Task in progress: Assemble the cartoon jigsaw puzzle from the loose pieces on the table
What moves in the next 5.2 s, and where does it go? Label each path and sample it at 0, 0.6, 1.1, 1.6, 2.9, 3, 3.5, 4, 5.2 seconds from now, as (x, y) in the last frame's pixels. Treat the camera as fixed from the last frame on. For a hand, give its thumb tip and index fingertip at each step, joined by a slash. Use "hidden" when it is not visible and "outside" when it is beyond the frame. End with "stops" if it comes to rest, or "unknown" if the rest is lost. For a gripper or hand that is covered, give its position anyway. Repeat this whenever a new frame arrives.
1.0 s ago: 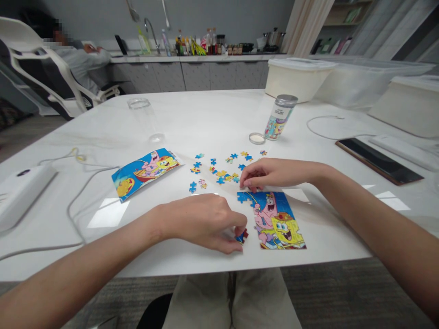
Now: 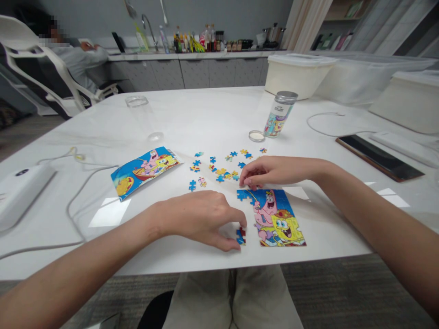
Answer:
blue and dark red puzzle piece cluster: (241, 236) (241, 235) (241, 235) (241, 233) (242, 237) (242, 238) (235, 229) (213, 214) hidden
red-brown puzzle piece: (241, 164) (241, 164) (241, 164) (241, 164) (241, 164) (241, 164) (241, 164) (262, 155) (260, 155)
left hand: (235, 248)/(242, 233) (237, 247)/(241, 232) (236, 247)/(241, 232) (236, 245)/(240, 231) (233, 245)/(240, 232) (232, 243)/(238, 232) (226, 234)/(232, 226) (206, 213)/(208, 215) (253, 263)/(279, 230)
right hand: (243, 187)/(243, 191) (244, 186)/(243, 191) (243, 187)/(243, 192) (243, 186)/(243, 191) (260, 138)/(257, 143) (268, 138)/(264, 143) (273, 147)/(271, 152) (263, 161)/(257, 159) (264, 160)/(261, 160)

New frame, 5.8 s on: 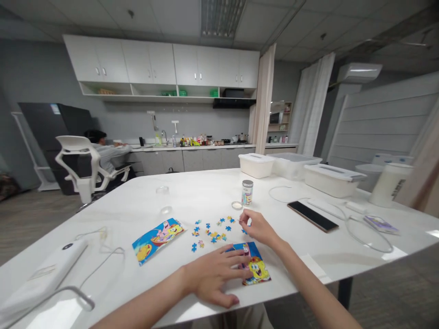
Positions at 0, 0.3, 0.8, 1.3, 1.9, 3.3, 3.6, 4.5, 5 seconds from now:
left hand: (241, 309)/(258, 276) (240, 284)/(248, 251) (216, 270)/(216, 254) (231, 268)/(231, 252) (233, 270)/(231, 253) (236, 272)/(232, 253) stops
right hand: (242, 222)/(243, 224) (245, 233)/(246, 234) (243, 246)/(243, 247) (243, 247)/(240, 249) (243, 249)/(238, 249) (244, 248)/(242, 246) stops

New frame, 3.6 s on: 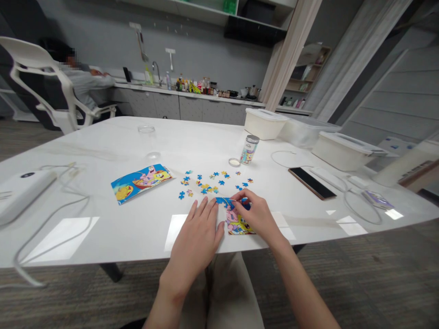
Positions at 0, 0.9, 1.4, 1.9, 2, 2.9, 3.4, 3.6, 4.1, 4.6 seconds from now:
red-brown puzzle piece: hidden hidden hidden (227, 206) (226, 205) (218, 213) (216, 216) hidden hidden hidden
left hand: (221, 221)/(220, 205) (222, 222)/(219, 206) (222, 222)/(220, 206) (218, 225)/(230, 214) (220, 225)/(229, 214) (213, 220)/(219, 222) (210, 219)/(220, 216) (210, 222)/(216, 224) (209, 217)/(218, 215) (210, 218)/(218, 220)
right hand: (235, 200)/(234, 201) (236, 200)/(237, 200) (236, 201)/(234, 198) (232, 205)/(228, 203) (231, 206)/(227, 205) (236, 201)/(232, 202) (253, 191)/(250, 190) (252, 191)/(249, 191) (247, 194)/(244, 193) (246, 192)/(244, 192)

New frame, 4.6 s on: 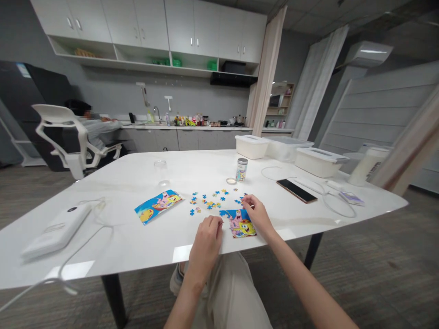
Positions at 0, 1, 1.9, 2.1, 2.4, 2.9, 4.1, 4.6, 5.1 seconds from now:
red-brown puzzle piece: hidden (226, 230) (227, 227) (226, 227) (226, 226) (206, 224) (203, 224) stops
left hand: (218, 226)/(224, 227) (220, 230)/(226, 231) (224, 229)/(228, 227) (223, 230)/(227, 230) (221, 229)/(227, 227) (203, 227)/(210, 223) (200, 230)/(204, 223) (200, 229)/(203, 222) (198, 211)/(198, 217)
right hand: (243, 203)/(242, 203) (233, 227)/(228, 227) (241, 219)/(233, 219) (242, 217)/(235, 218) (245, 214)/(238, 214) (244, 214)/(238, 216) (247, 212)/(242, 212) stops

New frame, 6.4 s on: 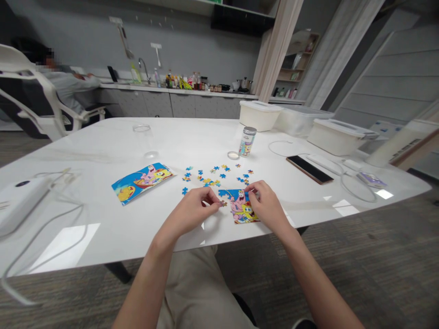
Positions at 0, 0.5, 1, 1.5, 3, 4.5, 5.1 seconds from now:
pink and yellow puzzle piece: (223, 203) (223, 203) (222, 199) (227, 209) (230, 212) hidden (231, 212)
left hand: (221, 204)/(217, 208) (224, 204)/(221, 206) (222, 201)/(225, 202) (226, 206)/(227, 208) (231, 228)/(234, 219) (233, 215)/(235, 216) (228, 217)/(229, 216)

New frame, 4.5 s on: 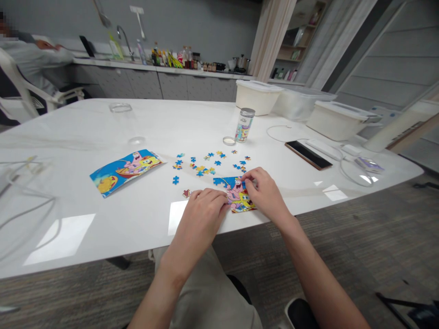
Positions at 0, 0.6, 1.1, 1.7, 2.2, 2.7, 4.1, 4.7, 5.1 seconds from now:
left hand: (229, 205)/(230, 206) (222, 207)/(224, 206) (223, 207)/(225, 207) (223, 208)/(226, 208) (222, 207)/(225, 209) (222, 207)/(225, 208) (207, 199)/(207, 196) (207, 201)/(208, 198) (206, 202)/(209, 203)
right hand: (248, 181)/(242, 183) (247, 180)/(242, 183) (248, 181)/(242, 183) (248, 181)/(242, 183) (247, 181)/(242, 184) (247, 181)/(242, 183) (234, 141)/(228, 145) (243, 146)/(235, 147) (236, 155)/(233, 155)

